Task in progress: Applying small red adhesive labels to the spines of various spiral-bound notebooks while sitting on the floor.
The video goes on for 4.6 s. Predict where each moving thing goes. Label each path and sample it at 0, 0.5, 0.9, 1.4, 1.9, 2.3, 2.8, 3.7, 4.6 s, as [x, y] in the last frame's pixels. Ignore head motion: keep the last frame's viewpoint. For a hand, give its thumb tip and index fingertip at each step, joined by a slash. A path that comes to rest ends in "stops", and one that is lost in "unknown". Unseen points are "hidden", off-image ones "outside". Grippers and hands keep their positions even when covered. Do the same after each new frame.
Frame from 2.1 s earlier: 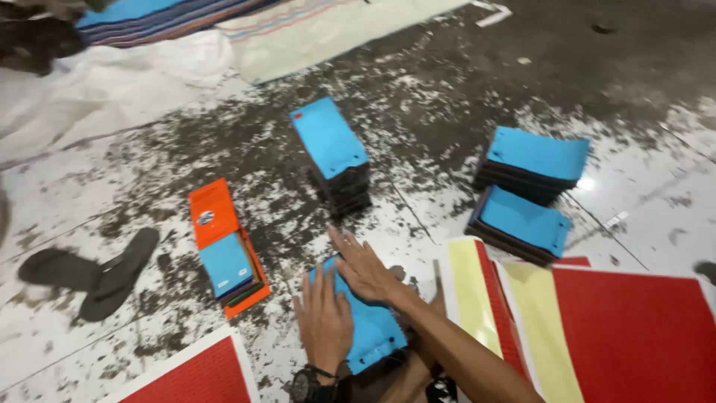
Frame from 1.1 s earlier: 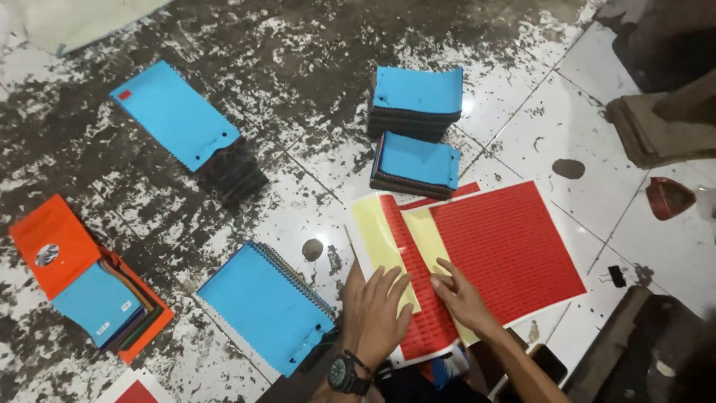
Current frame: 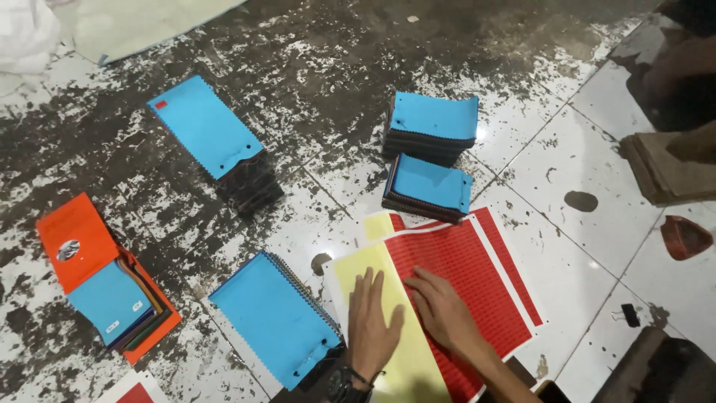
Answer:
left hand: [399, 305]/[381, 272] [427, 306]/[398, 269] [424, 306]/[396, 269] [422, 305]/[397, 270] [423, 307]/[396, 271] [421, 309]/[416, 283] [405, 280]/[399, 273] [412, 289]/[387, 256] [401, 274]/[394, 267]
right hand: [412, 296]/[407, 280] [412, 250]/[413, 241] [403, 244]/[409, 245] [405, 243]/[408, 247] [401, 245]/[407, 242] [397, 249]/[401, 249] [420, 257]/[417, 248] [400, 255]/[407, 250] [416, 274]/[419, 265]

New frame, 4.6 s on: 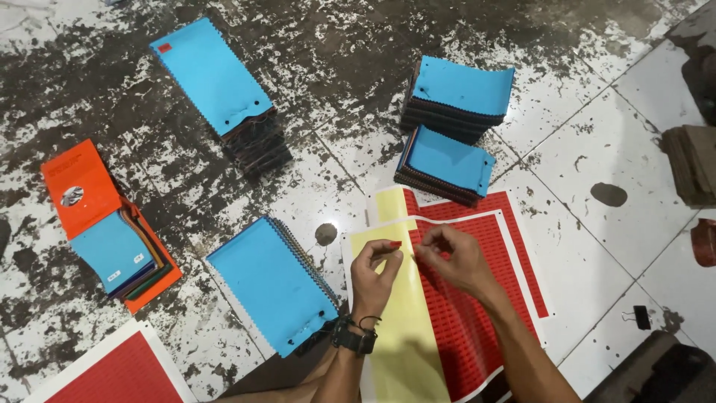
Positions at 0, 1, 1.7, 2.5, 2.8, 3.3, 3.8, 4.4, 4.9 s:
left hand: [403, 252]/[397, 244] [424, 271]/[385, 223] [401, 257]/[372, 223] [417, 266]/[393, 222] [416, 259]/[379, 217] [420, 267]/[388, 221] [409, 259]/[376, 223] [420, 265]/[391, 229] [415, 258]/[376, 223]
right hand: [419, 254]/[424, 245] [410, 235]/[419, 230] [423, 248]/[424, 238] [427, 264]/[421, 250] [426, 233]/[428, 227] [412, 232]/[418, 227] [431, 254]/[429, 251] [431, 276]/[426, 265] [423, 257]/[419, 251]

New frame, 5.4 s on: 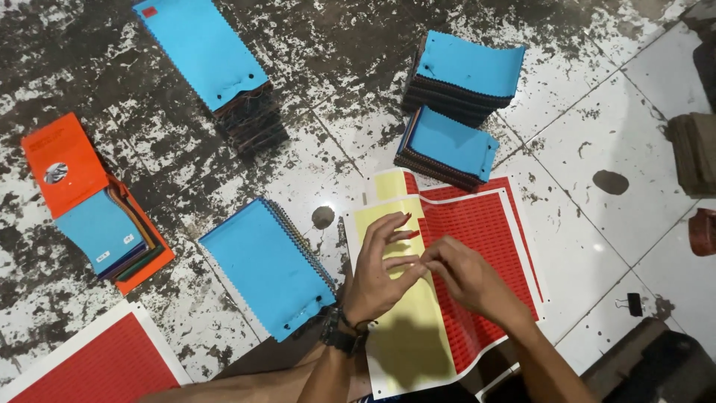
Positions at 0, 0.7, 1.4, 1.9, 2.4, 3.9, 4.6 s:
small red label: hidden hidden hidden hidden hidden [237, 303] [215, 238]
left hand: [427, 267]/[405, 218] [427, 254]/[389, 206] [411, 245]/[381, 212] [325, 283]/[310, 249] [211, 330]/[216, 293] [214, 317]/[237, 304] [204, 279]/[206, 258]
right hand: [429, 264]/[426, 262] [418, 220]/[425, 215] [432, 222]/[441, 218] [400, 254]/[410, 251] [312, 301]/[312, 283] [247, 303]/[251, 303] [221, 236]/[222, 235]

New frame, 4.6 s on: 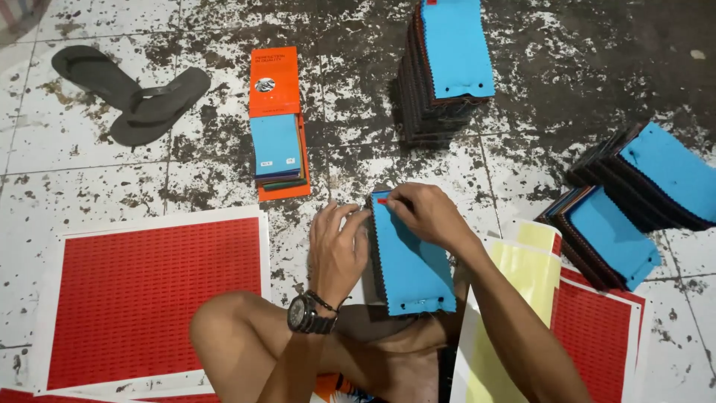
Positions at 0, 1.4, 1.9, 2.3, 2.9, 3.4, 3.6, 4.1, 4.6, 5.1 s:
small red label: hidden hidden [387, 211] [392, 203] [379, 200] [379, 199] hidden hidden hidden hidden
left hand: [358, 229]/[367, 213] [342, 210]/[331, 184] [368, 218]/[370, 186] [355, 213]/[364, 197] [350, 214]/[375, 204] [351, 216]/[370, 198] [342, 211]/[347, 186] [358, 207]/[359, 177] [351, 209]/[362, 188] [356, 218]/[378, 203]
right hand: [390, 202]/[387, 202] [399, 208]/[402, 213] [396, 218]/[393, 212] [398, 202]/[395, 206] [388, 205]/[386, 204] [400, 194]/[399, 195] [399, 200]/[399, 203] [393, 220]/[390, 217] [393, 203]/[392, 205] [394, 204]/[394, 205]

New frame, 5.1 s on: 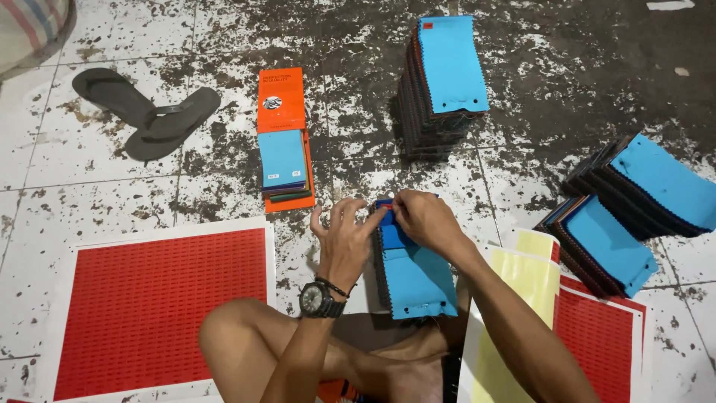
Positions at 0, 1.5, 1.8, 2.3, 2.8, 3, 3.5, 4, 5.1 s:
small red label: hidden [366, 210] [369, 213] [367, 213] [365, 213] [364, 213] [390, 223] [389, 210] hidden
left hand: [360, 226]/[381, 212] [361, 211]/[364, 189] [362, 209]/[365, 191] [355, 221]/[376, 210] [363, 219]/[379, 206] [363, 215]/[356, 189] [394, 215]/[375, 179] [365, 214]/[369, 206] [355, 224]/[365, 210]
right hand: [397, 213]/[396, 214] [397, 223]/[394, 223] [396, 219]/[395, 220] [396, 210]/[396, 212] [401, 205]/[398, 197] [402, 205]/[400, 205] [400, 223]/[395, 221] [398, 211]/[398, 213] [406, 220]/[408, 221]

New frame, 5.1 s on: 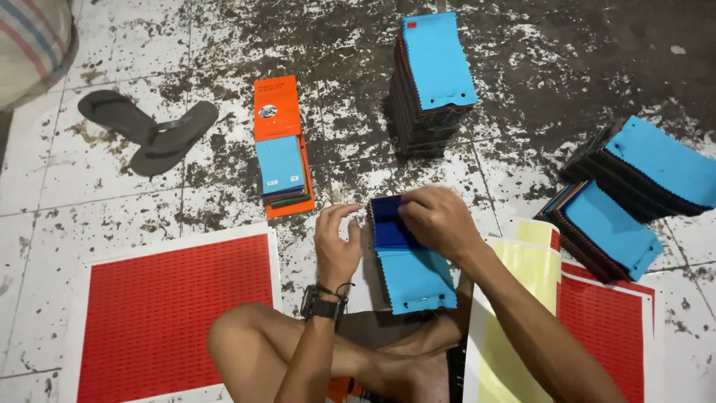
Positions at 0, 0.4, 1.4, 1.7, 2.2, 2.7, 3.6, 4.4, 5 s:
small red label: hidden hidden hidden hidden hidden hidden [546, 296] [550, 313] [568, 302]
left hand: [351, 223]/[360, 208] [361, 220]/[374, 210] [393, 235]/[398, 217] [549, 329]/[557, 315] [550, 333]/[544, 295] [564, 315]/[563, 305] [539, 288]/[543, 283] [555, 310]/[557, 298] [562, 306]/[562, 289]
right hand: [401, 215]/[403, 216] [413, 249]/[402, 239] [471, 310]/[469, 288] [573, 300]/[567, 291] [549, 286]/[559, 281] [578, 318]/[573, 308] [562, 305]/[558, 295] [554, 329]/[557, 320] [572, 304]/[572, 298]

